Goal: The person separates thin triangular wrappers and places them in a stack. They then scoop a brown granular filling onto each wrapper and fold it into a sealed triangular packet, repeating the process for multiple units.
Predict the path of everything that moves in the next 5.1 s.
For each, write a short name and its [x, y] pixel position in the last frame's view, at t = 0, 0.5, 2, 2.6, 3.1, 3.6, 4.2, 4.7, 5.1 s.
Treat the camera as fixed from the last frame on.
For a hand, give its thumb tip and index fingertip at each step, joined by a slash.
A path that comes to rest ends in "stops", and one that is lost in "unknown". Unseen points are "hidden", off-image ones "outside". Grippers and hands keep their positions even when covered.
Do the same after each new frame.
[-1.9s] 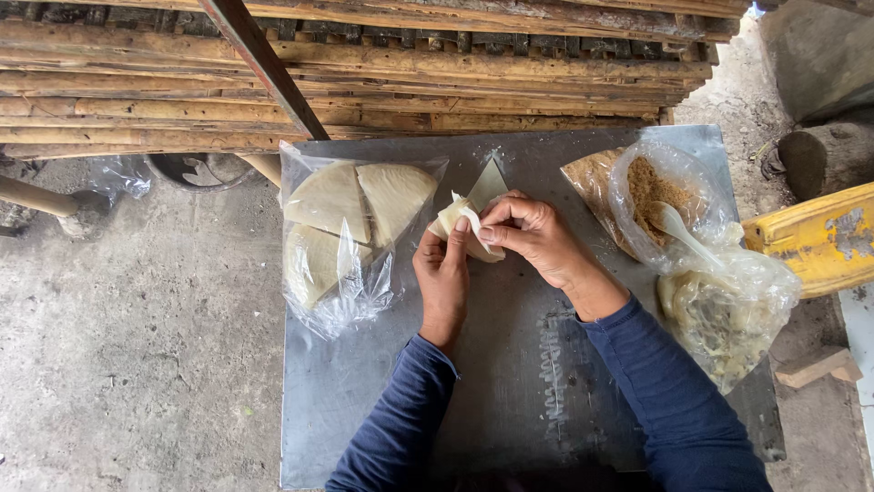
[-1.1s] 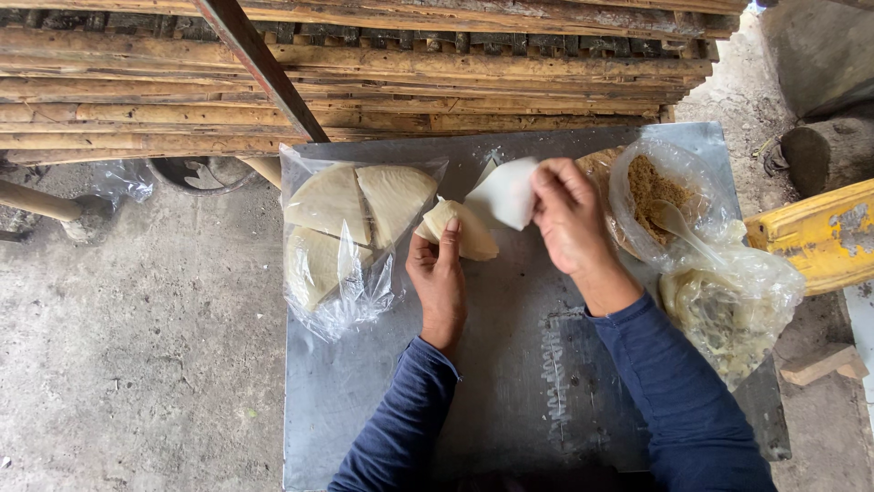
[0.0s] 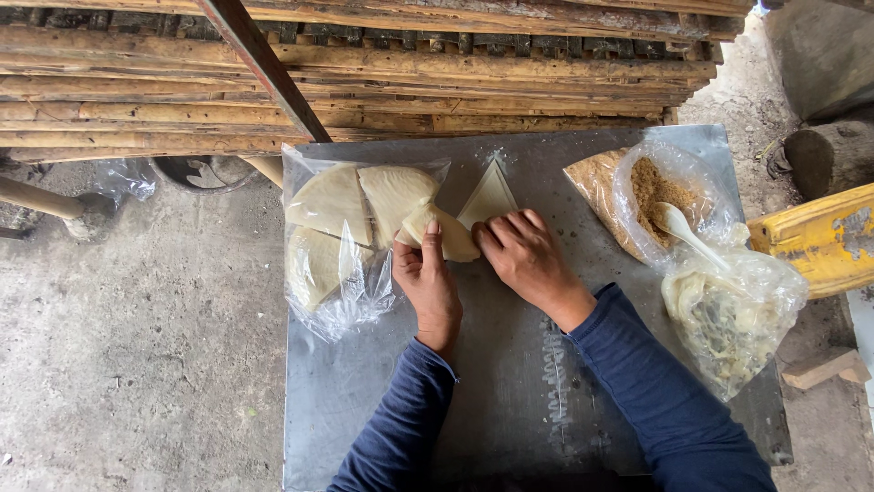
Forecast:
bunch of thin triangular wrappers: [437, 232] [436, 232] [462, 227] [441, 230] [433, 231] [437, 229] [460, 226] [431, 238] [425, 238]
thin triangular wrapper: hidden hidden [469, 229] [515, 186] [476, 216] [476, 223] [476, 223] [476, 223] hidden
thin triangular wrapper: hidden hidden hidden hidden hidden hidden hidden [538, 190] [484, 219]
left hand: [428, 226]/[429, 218] [430, 227]/[430, 220] [460, 232]/[465, 220] [426, 230]/[430, 218] [418, 230]/[421, 216] [423, 228]/[426, 215] [459, 232]/[464, 222] [414, 233]/[419, 222] [407, 234]/[411, 225]
right hand: [486, 243]/[479, 228] [487, 244]/[479, 230] [486, 233]/[489, 224] [515, 199]/[514, 193] [485, 248]/[479, 235] [492, 250]/[494, 245] [478, 250]/[484, 225] [555, 190]/[556, 184] [484, 259]/[477, 242]

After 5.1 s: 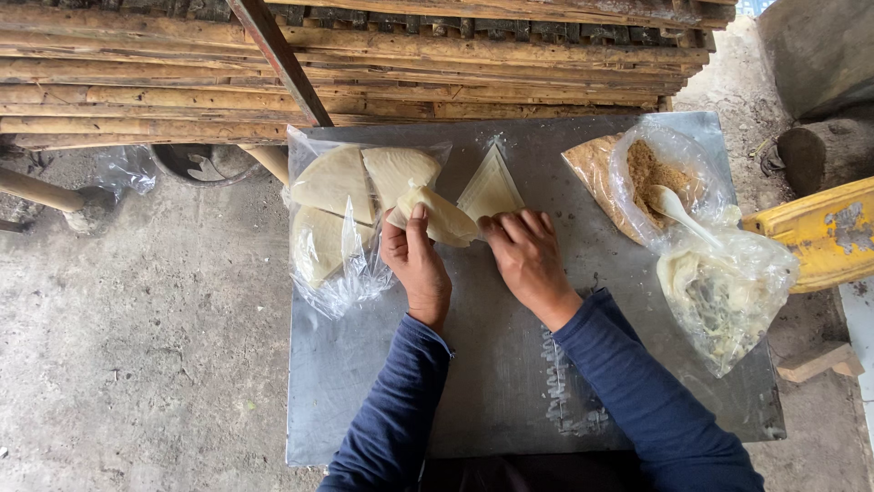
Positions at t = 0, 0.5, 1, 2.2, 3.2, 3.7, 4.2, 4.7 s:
bunch of thin triangular wrappers: [433, 215] [434, 216] [450, 215] [421, 244] [444, 254] [478, 268] [476, 268] [467, 268]
thin triangular wrapper: hidden hidden hidden [501, 271] [511, 289] [535, 384] stops
left hand: [415, 211]/[419, 203] [414, 210]/[418, 202] [440, 210]/[441, 200] [408, 235]/[408, 228] [440, 245]/[438, 238] [476, 261]/[476, 255] stops
right hand: [491, 237]/[484, 220] [485, 253]/[480, 237] [508, 227]/[514, 210] [496, 230]/[496, 223] [479, 279]/[474, 258] [492, 282]/[502, 260] [497, 274]/[492, 254] [492, 276]/[492, 273]

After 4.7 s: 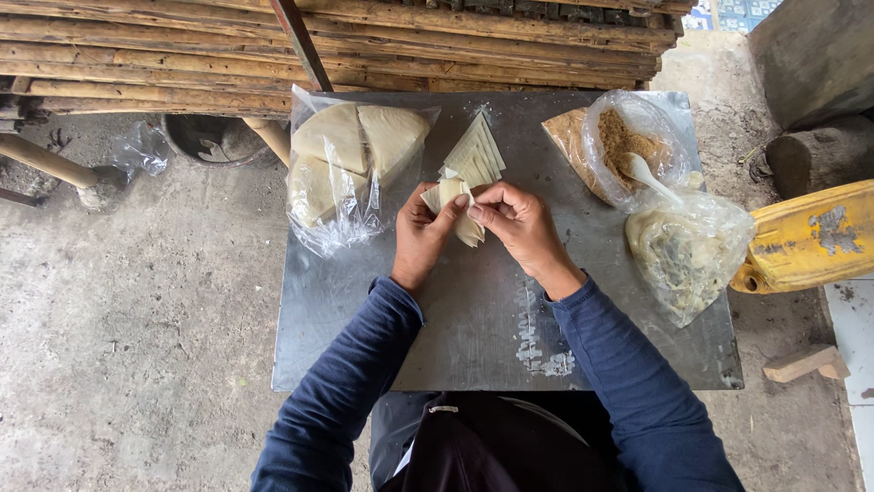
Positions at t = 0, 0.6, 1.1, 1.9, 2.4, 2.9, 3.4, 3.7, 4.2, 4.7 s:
bunch of thin triangular wrappers: [452, 206] [419, 193] [416, 192] [442, 201] [456, 203] [405, 181] [408, 184] [409, 185] [412, 185] [417, 183]
thin triangular wrapper: [467, 197] [510, 161] [470, 187] [465, 196] [465, 196] [465, 196] [465, 196] hidden hidden hidden
thin triangular wrapper: hidden hidden hidden hidden [479, 186] [469, 195] [514, 160] [455, 188] [453, 192] [448, 213]
left hand: [461, 200]/[457, 195] [416, 183]/[414, 180] [410, 183]/[408, 178] [446, 191]/[443, 186] [462, 198]/[459, 191] [404, 168]/[401, 167] [407, 170]/[405, 166] [406, 171]/[405, 168] [411, 172]/[407, 169] [417, 174]/[415, 172]
right hand: [473, 212]/[474, 210] [502, 179]/[499, 168] [460, 228]/[457, 222] [484, 196]/[490, 178] [486, 195]/[481, 192] [474, 202]/[472, 192] [528, 167]/[529, 165] [476, 215]/[471, 201] [464, 234]/[459, 218] [461, 221]/[462, 209]

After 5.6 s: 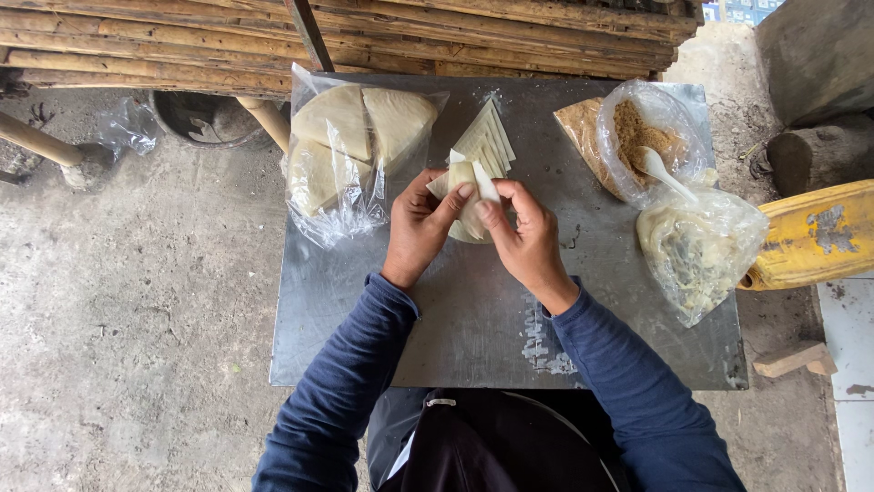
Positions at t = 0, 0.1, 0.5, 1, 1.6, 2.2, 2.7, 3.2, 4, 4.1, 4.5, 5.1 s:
bunch of thin triangular wrappers: [460, 193] [459, 194] [420, 171] [419, 170] [420, 171] [461, 190] [474, 197] [415, 161] [417, 161] [417, 161] [444, 174] [471, 195]
thin triangular wrapper: [485, 186] [490, 180] [522, 166] [472, 206] [470, 216] [465, 236] [465, 236] hidden hidden hidden hidden hidden
thin triangular wrapper: hidden hidden hidden hidden hidden hidden [500, 189] [477, 202] [466, 223] [465, 223] [465, 240] [465, 240]
left hand: [466, 191]/[466, 180] [466, 190]/[466, 180] [418, 163]/[418, 158] [417, 162]/[417, 159] [419, 164]/[419, 159] [466, 186]/[465, 178] [477, 194]/[477, 182] [411, 155]/[414, 147] [415, 156]/[418, 149] [416, 157]/[418, 150] [444, 169]/[445, 162] [479, 199]/[479, 193]
right hand: [479, 203]/[483, 190] [492, 195]/[488, 194] [513, 180]/[514, 171] [467, 244]/[458, 232] [465, 253]/[457, 240] [484, 219]/[496, 195] [499, 204]/[500, 192] [483, 221]/[477, 208] [465, 258]/[458, 245] [464, 258]/[458, 245] [486, 219]/[486, 207] [472, 230]/[491, 190]

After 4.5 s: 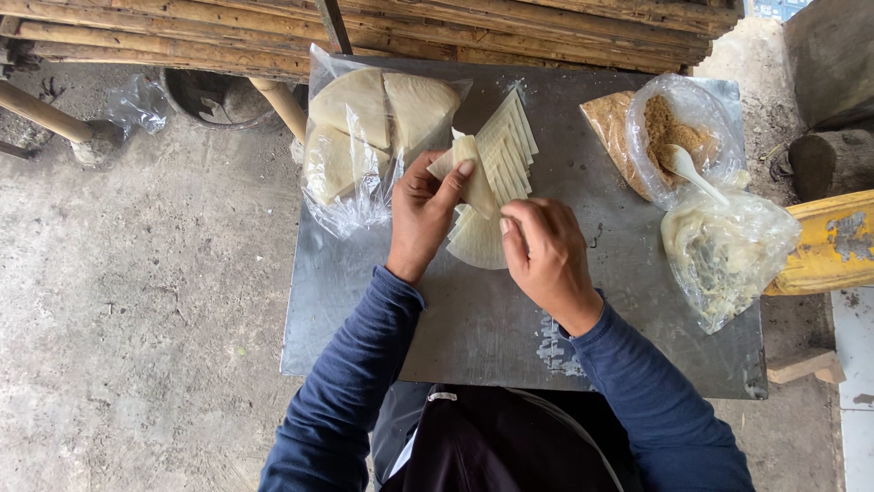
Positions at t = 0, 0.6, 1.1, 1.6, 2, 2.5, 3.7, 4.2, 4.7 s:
bunch of thin triangular wrappers: [466, 171] [492, 194] [487, 193] [459, 172] [421, 161] [425, 162] [492, 196] [497, 191] [497, 199]
thin triangular wrapper: hidden hidden [523, 193] [518, 187] [558, 179] [481, 231] [483, 255] stops
left hand: [466, 166]/[467, 158] [500, 199]/[500, 193] [497, 187]/[494, 182] [458, 160]/[460, 159] [413, 144]/[419, 134] [419, 144]/[422, 134] [493, 185]/[501, 182] [502, 197]/[507, 187] [506, 204]/[502, 189]
right hand: [507, 220]/[508, 207] [493, 231]/[514, 190] [527, 197]/[525, 187] [534, 192]/[533, 187] [563, 184]/[560, 180] [481, 264]/[477, 251] [502, 226]/[517, 197] [502, 218]/[518, 193] [502, 224]/[512, 197]

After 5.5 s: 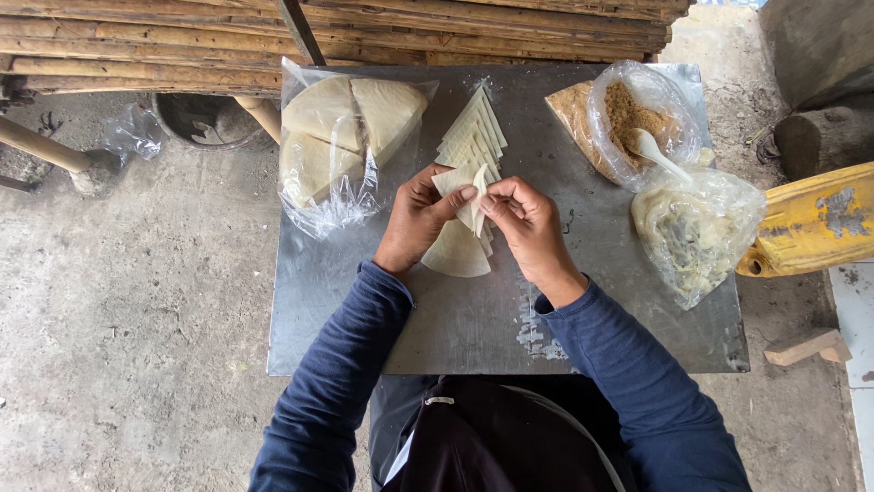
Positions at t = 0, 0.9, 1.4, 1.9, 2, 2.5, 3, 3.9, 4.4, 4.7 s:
bunch of thin triangular wrappers: [460, 191] [403, 161] [399, 159] [396, 160] [395, 159] [402, 162] [407, 165] [458, 206] [413, 163] [417, 167]
thin triangular wrapper: [479, 190] [490, 196] [503, 179] [453, 244] [451, 246] [449, 251] [450, 251] [451, 264] hidden hidden
thin triangular wrapper: hidden hidden hidden hidden hidden hidden hidden [486, 210] [455, 251] [451, 257]
left hand: [470, 191]/[470, 179] [404, 151]/[399, 140] [398, 149]/[395, 139] [395, 150]/[393, 141] [396, 151]/[393, 141] [402, 153]/[399, 144] [408, 154]/[405, 146] [469, 200]/[466, 200] [415, 150]/[414, 150] [420, 152]/[418, 152]
right hand: [485, 201]/[482, 201] [501, 196]/[502, 190] [496, 197]/[496, 188] [449, 277]/[442, 264] [445, 280]/[440, 267] [444, 286]/[438, 273] [446, 284]/[440, 272] [492, 213]/[488, 204] [464, 275]/[456, 261] [450, 287]/[446, 275]

